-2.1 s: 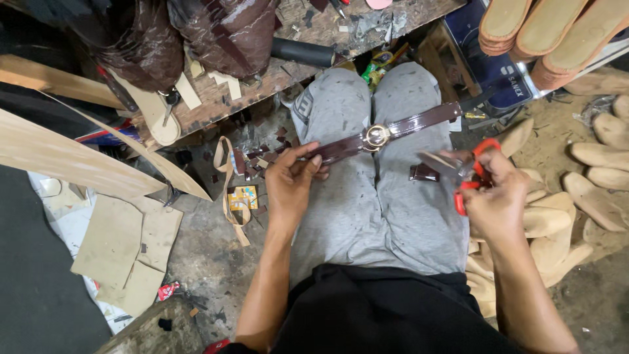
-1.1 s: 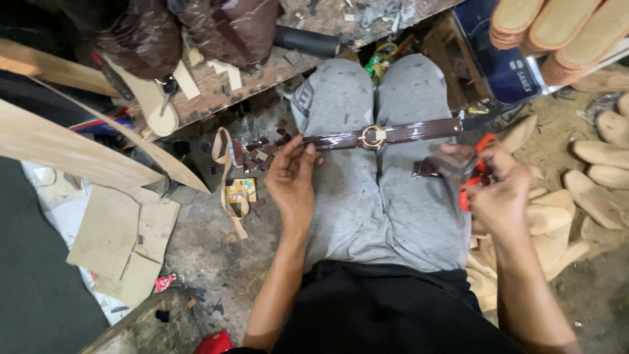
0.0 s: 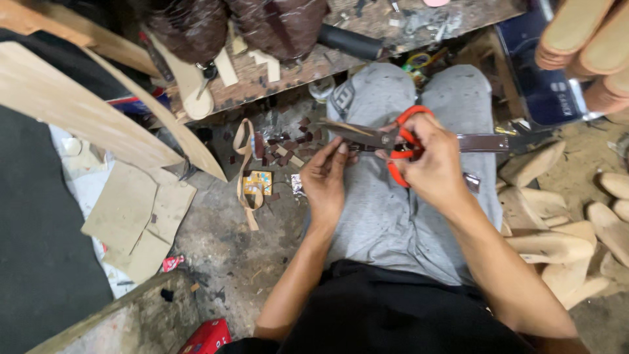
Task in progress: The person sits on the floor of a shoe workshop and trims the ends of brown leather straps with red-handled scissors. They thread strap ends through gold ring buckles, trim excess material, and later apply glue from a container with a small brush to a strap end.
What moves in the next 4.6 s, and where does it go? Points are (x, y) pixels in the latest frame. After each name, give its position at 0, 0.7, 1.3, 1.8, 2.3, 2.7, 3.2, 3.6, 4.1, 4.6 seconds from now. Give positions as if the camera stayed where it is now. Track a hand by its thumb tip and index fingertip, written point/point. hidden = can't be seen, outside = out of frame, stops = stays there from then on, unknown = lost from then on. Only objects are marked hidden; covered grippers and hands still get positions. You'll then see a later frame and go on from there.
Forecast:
red-handled scissors: (391, 143) (376, 145) (359, 153) (400, 180) (387, 218) (374, 196) (371, 192) (371, 191) (389, 193) (428, 142)
brown strap with gold ring buckle: (462, 144) (449, 143) (425, 140) (407, 137) (410, 141) (411, 148) (408, 150) stops
brown strap end offcut: hidden hidden hidden hidden hidden hidden hidden hidden (331, 158) (306, 180)
left hand: (343, 150)/(343, 138) (351, 152)/(348, 145) (347, 145)/(341, 132) (343, 135)/(339, 125) (347, 137)/(341, 124) (347, 147)/(341, 136) (343, 150)/(337, 139) (343, 154)/(337, 143) (325, 159)/(319, 147) (295, 176)/(291, 168)
right hand: (383, 153)/(399, 136) (384, 161)/(377, 134) (373, 154)/(361, 127) (374, 179)/(390, 169) (383, 234)/(373, 233) (367, 210)/(362, 216) (360, 206)/(362, 218) (360, 204)/(362, 216) (381, 204)/(393, 208) (427, 157)/(429, 134)

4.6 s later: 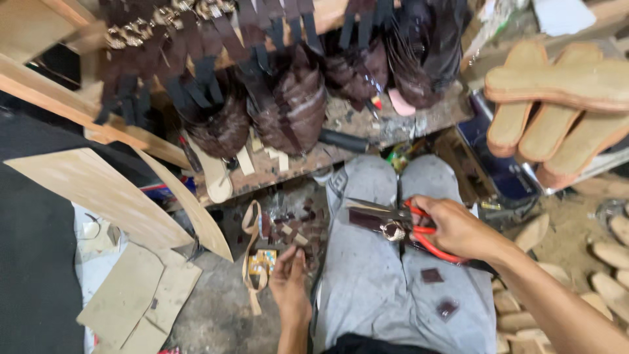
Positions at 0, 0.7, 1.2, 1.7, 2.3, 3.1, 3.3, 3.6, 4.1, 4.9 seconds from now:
red-handled scissors: (413, 220) outside (468, 274) (507, 261) (548, 280) (464, 232) (456, 234) (457, 231) (404, 154) (364, 118)
brown strap end offcut: (309, 258) (311, 249) (263, 242) hidden hidden hidden hidden hidden hidden hidden
left hand: (299, 255)/(295, 247) (302, 252)/(301, 245) (258, 247)/(255, 243) (447, 325)/(472, 284) (331, 236)/(322, 227) (326, 284)/(309, 264) (312, 292)/(295, 273) (315, 285)/(290, 264) (313, 265)/(283, 243) (322, 263)/(311, 244)
right hand: (414, 234)/(412, 214) outside (464, 288)/(466, 263) (487, 248)/(502, 251) (521, 262)/(539, 274) (451, 224)/(465, 221) (438, 230)/(449, 224) (435, 228)/(447, 224) (409, 168)/(416, 150) (419, 164)/(419, 157)

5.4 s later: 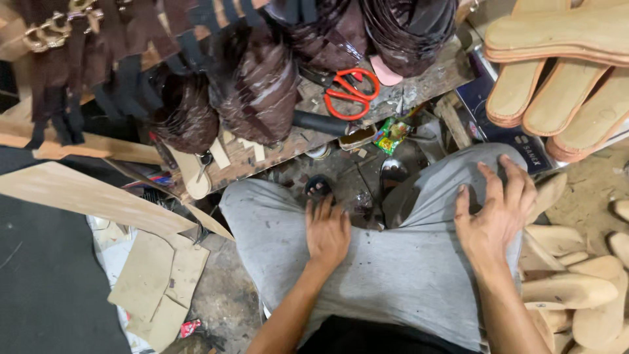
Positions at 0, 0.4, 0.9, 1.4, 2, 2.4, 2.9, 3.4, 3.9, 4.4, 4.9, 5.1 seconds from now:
red-handled scissors: (343, 88) (343, 88) (343, 88) (343, 88) (343, 88) (332, 76) (337, 79) (314, 93) (309, 98) stops
white plastic glue container: (358, 137) (358, 146) (359, 158) (360, 171) (303, 232) (282, 209) (293, 155) (294, 173) (351, 120) (373, 68) (358, 79) (358, 79)
black cylindrical roll: (320, 123) (320, 123) (320, 123) (320, 123) (314, 120) (304, 103) hidden hidden hidden hidden hidden hidden
left hand: (346, 215)/(340, 201) (354, 174)/(348, 165) (354, 171)/(349, 159) (347, 189)/(341, 165) (316, 252)/(275, 229) (300, 227)/(255, 211) (308, 177)/(262, 160) (306, 192)/(259, 178) (358, 142)/(310, 124) (381, 119)/(349, 85) (305, 230)/(285, 206) (284, 266)/(252, 251)
right hand: (463, 189)/(480, 170) (457, 196)/(463, 184) (459, 206)/(461, 198) (450, 190)/(450, 184) (338, 130)/(331, 102) (328, 111)/(316, 92) (346, 87)/(354, 66) (326, 124)/(318, 101) (397, 85)/(390, 84) (398, 70)/(381, 66) (435, 57)/(431, 46) (432, 104)/(436, 93)

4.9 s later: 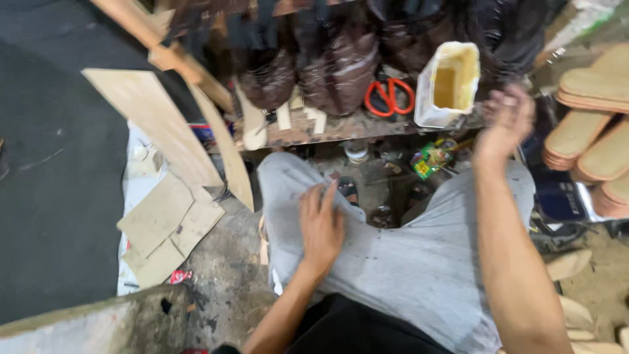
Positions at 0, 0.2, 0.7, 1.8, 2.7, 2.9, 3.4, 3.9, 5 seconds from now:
blue-handled toothbrush: hidden hidden hidden hidden hidden (259, 164) (284, 201) (300, 225) (312, 252)
left hand: (341, 211)/(332, 182) (310, 237)/(287, 213) (289, 208)/(278, 195) (296, 139)/(293, 138) (247, 153)/(254, 149) (243, 158)/(251, 153) (278, 195)/(282, 191) (298, 227)/(300, 220) (307, 257)/(308, 252)
right hand: (510, 95)/(508, 86) (493, 137)/(499, 129) (452, 197)/(478, 162) (478, 248)/(506, 233) (473, 245)/(500, 226) (461, 241)/(485, 220) (463, 241)/(488, 222) stops

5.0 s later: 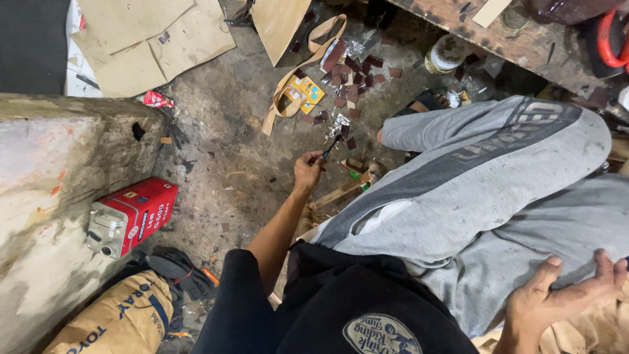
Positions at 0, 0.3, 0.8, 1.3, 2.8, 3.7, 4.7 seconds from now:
blue-handled toothbrush: (332, 146) (331, 149) (345, 138) (372, 97) hidden (376, 96) (368, 107)
black fabric piece: hidden hidden hidden hidden hidden (321, 100) (347, 49)
left hand: (325, 148)/(327, 143) (325, 148)/(327, 144) (343, 129)/(345, 126) (367, 99)/(371, 92) (389, 34)/(383, 31) (318, 97)/(322, 74) (337, 52)/(340, 47)
right hand: (555, 256)/(603, 254) (558, 264)/(611, 268) (497, 195)/(513, 185) (391, 112)/(381, 93) (345, 177)/(345, 164) (385, 108)/(384, 94) (381, 119)/(377, 109)

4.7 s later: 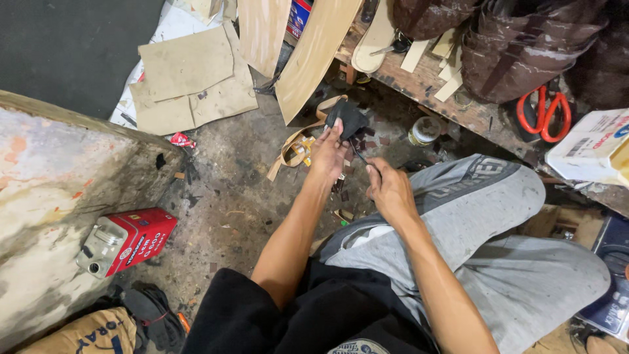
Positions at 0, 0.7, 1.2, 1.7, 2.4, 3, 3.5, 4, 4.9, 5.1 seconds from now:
blue-handled toothbrush: (361, 157) (367, 151) (366, 149) (365, 161) (362, 161) (363, 153) (390, 138) (374, 138) (398, 132) (399, 132)
black fabric piece: (347, 118) (327, 114) (339, 114) (343, 124) (338, 128) (335, 121) (327, 116) (341, 126) (322, 141) (325, 153)
left hand: (340, 119)/(342, 116) (317, 112)/(328, 115) (332, 120)/(342, 122) (340, 134)/(342, 131) (340, 129)/(338, 126) (338, 121)/(338, 118) (326, 122)/(326, 126) (333, 130)/(338, 135) (329, 143)/(312, 135) (332, 136)/(316, 133)
right hand: (371, 167)/(368, 160) (382, 164)/(378, 160) (377, 165)/(372, 155) (369, 182)/(364, 171) (367, 172)/(363, 163) (376, 165)/(372, 156) (398, 160)/(392, 151) (382, 175)/(378, 144) (406, 156)/(401, 144) (406, 157)/(401, 145)

